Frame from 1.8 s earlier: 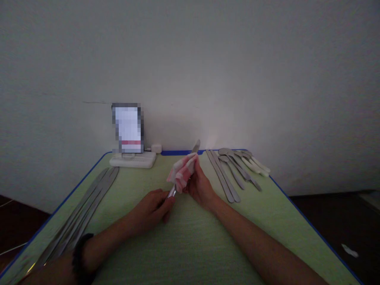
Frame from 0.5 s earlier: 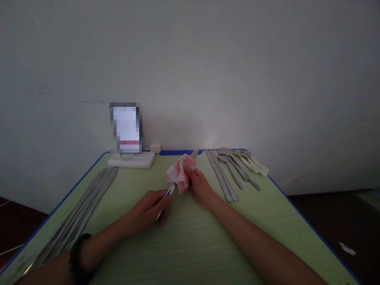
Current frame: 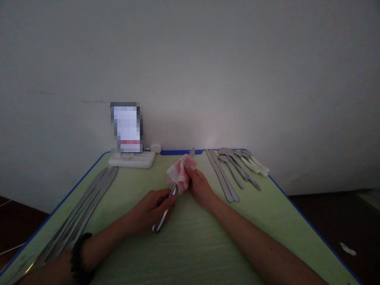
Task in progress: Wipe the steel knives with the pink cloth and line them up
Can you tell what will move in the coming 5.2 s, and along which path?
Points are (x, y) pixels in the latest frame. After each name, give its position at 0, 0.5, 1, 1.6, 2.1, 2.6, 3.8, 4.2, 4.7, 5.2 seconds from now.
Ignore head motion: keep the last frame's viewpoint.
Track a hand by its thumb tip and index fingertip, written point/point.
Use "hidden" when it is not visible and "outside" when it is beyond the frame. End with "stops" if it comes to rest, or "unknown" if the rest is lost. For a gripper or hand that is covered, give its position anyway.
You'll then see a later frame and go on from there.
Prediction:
steel table knife: (176, 186) (175, 187) (175, 191) (172, 193) (172, 195) (171, 197) (169, 201) (169, 199) (171, 187) (179, 183)
pink and white cloth: (181, 173) (179, 174) (179, 176) (179, 177) (178, 178) (178, 178) (182, 174) (180, 176) (186, 170) (190, 168)
right hand: (185, 164)/(180, 172) (182, 168)/(177, 172) (182, 169)/(177, 172) (181, 170)/(177, 174) (181, 169)/(176, 173) (180, 170)/(177, 175) (185, 165)/(179, 171) (182, 168)/(178, 172) (188, 163)/(182, 165) (193, 159)/(189, 163)

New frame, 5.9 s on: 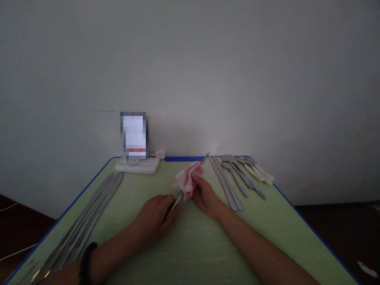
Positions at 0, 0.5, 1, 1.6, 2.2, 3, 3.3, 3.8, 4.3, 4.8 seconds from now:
steel table knife: (186, 188) (185, 191) (185, 184) (190, 177) (188, 173) (184, 171) (186, 170) stops
pink and white cloth: (188, 180) (186, 182) (184, 182) (187, 178) (186, 174) (185, 168) (187, 168) stops
left hand: (179, 206)/(173, 215) (180, 209)/(174, 214) (181, 208)/(175, 215) (186, 193)/(178, 206) (182, 182)/(177, 197) (177, 177)/(175, 182) (177, 179)/(173, 181) (173, 178)/(172, 175) (176, 182)/(179, 189) (176, 179)/(173, 193)
right hand: (191, 172)/(186, 177) (185, 178)/(183, 177) (182, 176)/(182, 182) (186, 172)/(185, 175) unknown

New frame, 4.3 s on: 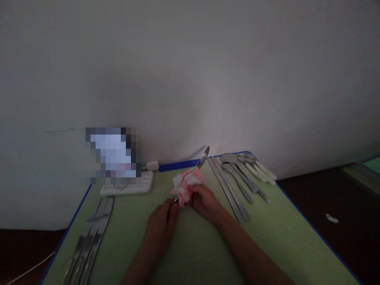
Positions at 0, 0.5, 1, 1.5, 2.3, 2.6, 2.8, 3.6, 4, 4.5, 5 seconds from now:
steel table knife: (189, 183) (188, 187) (188, 189) (187, 186) (186, 187) (186, 187) (187, 188) (185, 196) (184, 199) (184, 205) (184, 206)
left hand: (176, 204)/(180, 207) (175, 204)/(174, 219) (180, 205)/(179, 216) (182, 210)/(182, 215) (182, 208)/(183, 213) (182, 208)/(183, 213) (179, 207)/(182, 212) (180, 207)/(176, 224) (172, 201)/(176, 224) (179, 209)/(173, 229) (182, 211)/(171, 233)
right hand: (189, 188)/(187, 183) (192, 187)/(186, 184) (190, 189)/(186, 184) (183, 192)/(182, 187) (184, 192)/(181, 187) (183, 192)/(180, 186) (186, 188)/(183, 186) (191, 178)/(186, 182) stops

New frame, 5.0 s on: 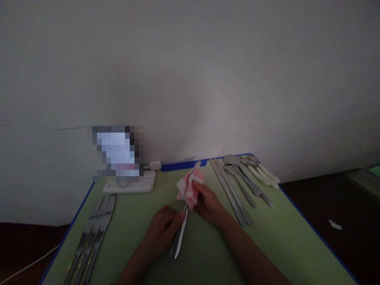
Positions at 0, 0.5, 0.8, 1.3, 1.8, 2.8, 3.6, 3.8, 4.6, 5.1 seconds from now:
steel table knife: (186, 207) (187, 206) (187, 207) (184, 212) (183, 214) (184, 211) (184, 212) (184, 216) (191, 213) (189, 208)
left hand: (184, 211)/(173, 233) (185, 212)/(180, 229) (184, 211)/(180, 228) (185, 211)/(177, 231) (184, 211)/(176, 233) (185, 220)/(178, 235) (181, 226)/(173, 236) (182, 226)/(174, 237) (190, 244)/(192, 236) (188, 231)/(193, 227)

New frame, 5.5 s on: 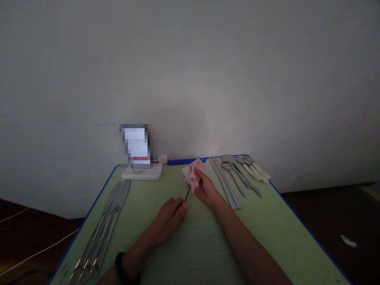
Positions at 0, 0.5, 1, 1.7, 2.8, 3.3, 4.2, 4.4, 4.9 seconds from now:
steel table knife: (188, 190) (187, 192) (190, 184) (193, 184) (189, 180) (188, 181) (189, 182) (189, 183) (190, 186)
pink and white cloth: (194, 173) (192, 174) (198, 171) (201, 170) (187, 182) (186, 182) (188, 177) (189, 177) (194, 173)
left hand: (186, 203)/(184, 216) (187, 204)/(183, 220) (188, 208)/(180, 220) (184, 203)/(181, 221) (186, 197)/(180, 211) (183, 195)/(184, 207) (188, 202)/(186, 206) (189, 202)/(185, 210) (186, 204)/(185, 217)
right hand: (194, 167)/(191, 168) (192, 168)/(189, 168) (198, 165)/(196, 166) (201, 163)/(197, 165) (187, 179)/(184, 178) (186, 178)/(183, 177) (188, 173)/(185, 174) (188, 172)/(186, 173) (193, 167)/(191, 168)

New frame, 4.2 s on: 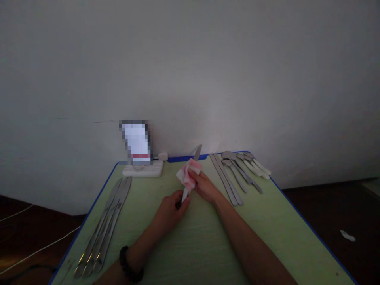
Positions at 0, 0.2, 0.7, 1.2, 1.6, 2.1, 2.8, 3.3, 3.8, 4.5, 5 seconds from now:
pink and white cloth: (189, 173) (189, 173) (194, 170) (189, 176) (198, 168) (192, 175) stops
left hand: (189, 198)/(187, 202) (189, 198)/(186, 206) (187, 200)/(186, 212) (179, 188)/(180, 205) (181, 192)/(185, 206) (185, 195)/(184, 205) (185, 200)/(183, 207) (184, 201)/(183, 212) (184, 202)/(183, 212) (186, 201)/(180, 211) (188, 204)/(182, 215)
right hand: (188, 170)/(186, 171) (189, 169)/(187, 170) (194, 164)/(191, 164) (190, 173)/(186, 172) (199, 160)/(194, 163) (190, 169)/(187, 170) (189, 170)/(185, 172) (191, 167)/(187, 169) (191, 167)/(187, 169) (191, 167)/(187, 170) (190, 168)/(186, 173)

